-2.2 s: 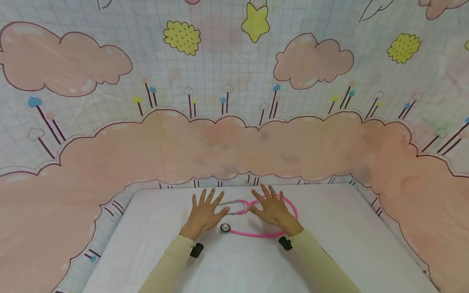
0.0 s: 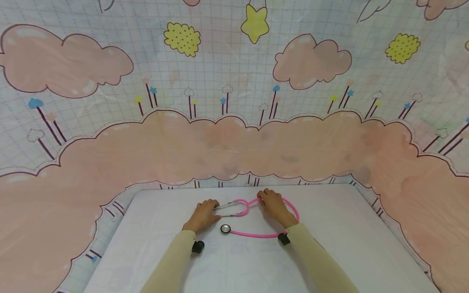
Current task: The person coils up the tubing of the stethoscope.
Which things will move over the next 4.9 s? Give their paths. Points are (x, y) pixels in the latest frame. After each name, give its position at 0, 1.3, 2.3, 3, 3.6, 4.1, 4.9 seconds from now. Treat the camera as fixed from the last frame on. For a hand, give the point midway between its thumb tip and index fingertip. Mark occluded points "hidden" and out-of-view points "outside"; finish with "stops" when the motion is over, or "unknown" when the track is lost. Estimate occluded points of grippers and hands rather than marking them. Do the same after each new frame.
pink stethoscope: (248, 208) (245, 206) (244, 206) (243, 208) (250, 216) (254, 220) (258, 222)
left hand: (216, 212) (219, 211) (218, 211) (217, 214) (223, 220) (229, 225) (237, 227)
right hand: (253, 200) (252, 199) (264, 198) (269, 204) (263, 203) (255, 198) (241, 198)

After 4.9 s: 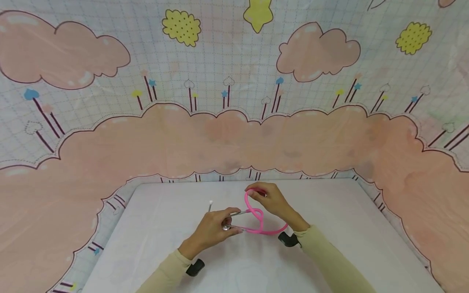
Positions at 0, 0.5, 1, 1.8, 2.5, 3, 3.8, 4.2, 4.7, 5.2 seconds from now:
pink stethoscope: (259, 218) (259, 216) (255, 212) (247, 203) (245, 205) (239, 206) (236, 207) (236, 207) (236, 208) (240, 211)
left hand: (237, 222) (237, 220) (237, 213) (231, 202) (227, 201) (224, 200) (220, 199) (219, 199) (219, 200) (225, 207)
right hand: (242, 193) (239, 198) (239, 201) (241, 208) (242, 215) (241, 224) (242, 228) (244, 230) (245, 217) (245, 213)

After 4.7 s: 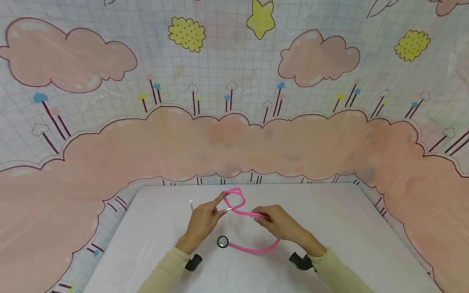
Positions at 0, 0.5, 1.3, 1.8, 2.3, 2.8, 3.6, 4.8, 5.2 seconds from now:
pink stethoscope: (237, 210) (242, 213) (251, 223) (253, 228) (254, 228) (254, 225) (246, 215) (233, 203) (231, 202)
left hand: (221, 202) (227, 210) (237, 221) (240, 226) (240, 227) (240, 222) (233, 215) (219, 204) (217, 203)
right hand: (247, 219) (247, 215) (248, 209) (247, 210) (244, 209) (241, 207) (244, 211) (245, 225) (245, 230)

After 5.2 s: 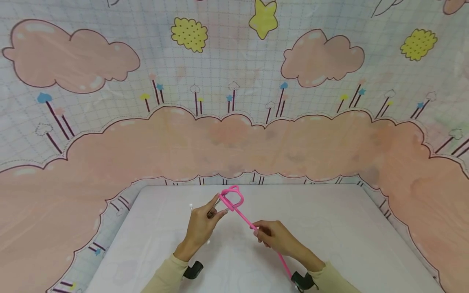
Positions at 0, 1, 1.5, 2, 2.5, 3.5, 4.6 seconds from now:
pink stethoscope: (232, 203) (236, 207) (243, 215) (247, 223) (252, 231) (254, 240) (247, 221)
left hand: (219, 204) (223, 208) (229, 214) (236, 221) (240, 229) (242, 237) (236, 221)
right hand: (247, 231) (246, 230) (248, 228) (250, 227) (249, 226) (247, 223) (247, 215)

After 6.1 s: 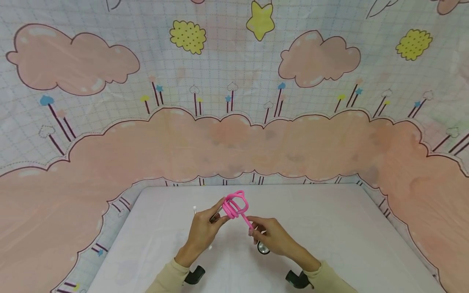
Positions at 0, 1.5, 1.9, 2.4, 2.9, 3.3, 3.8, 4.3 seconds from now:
pink stethoscope: (234, 208) (238, 211) (241, 211) (242, 211) (243, 212) (244, 212) stops
left hand: (224, 208) (228, 211) (230, 212) (231, 212) (233, 214) (233, 214) (236, 217) (235, 218)
right hand: (241, 226) (240, 227) (244, 226) (246, 226) (247, 222) (246, 220) (247, 217) (250, 211)

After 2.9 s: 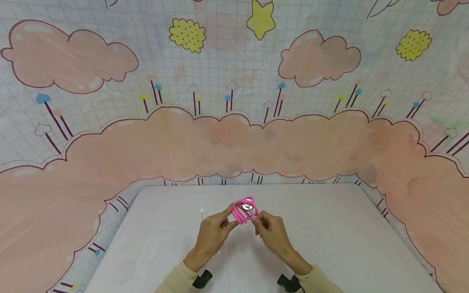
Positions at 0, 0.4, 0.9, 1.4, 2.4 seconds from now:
right hand: (247, 222) (245, 220) (247, 217) (249, 211) (248, 208)

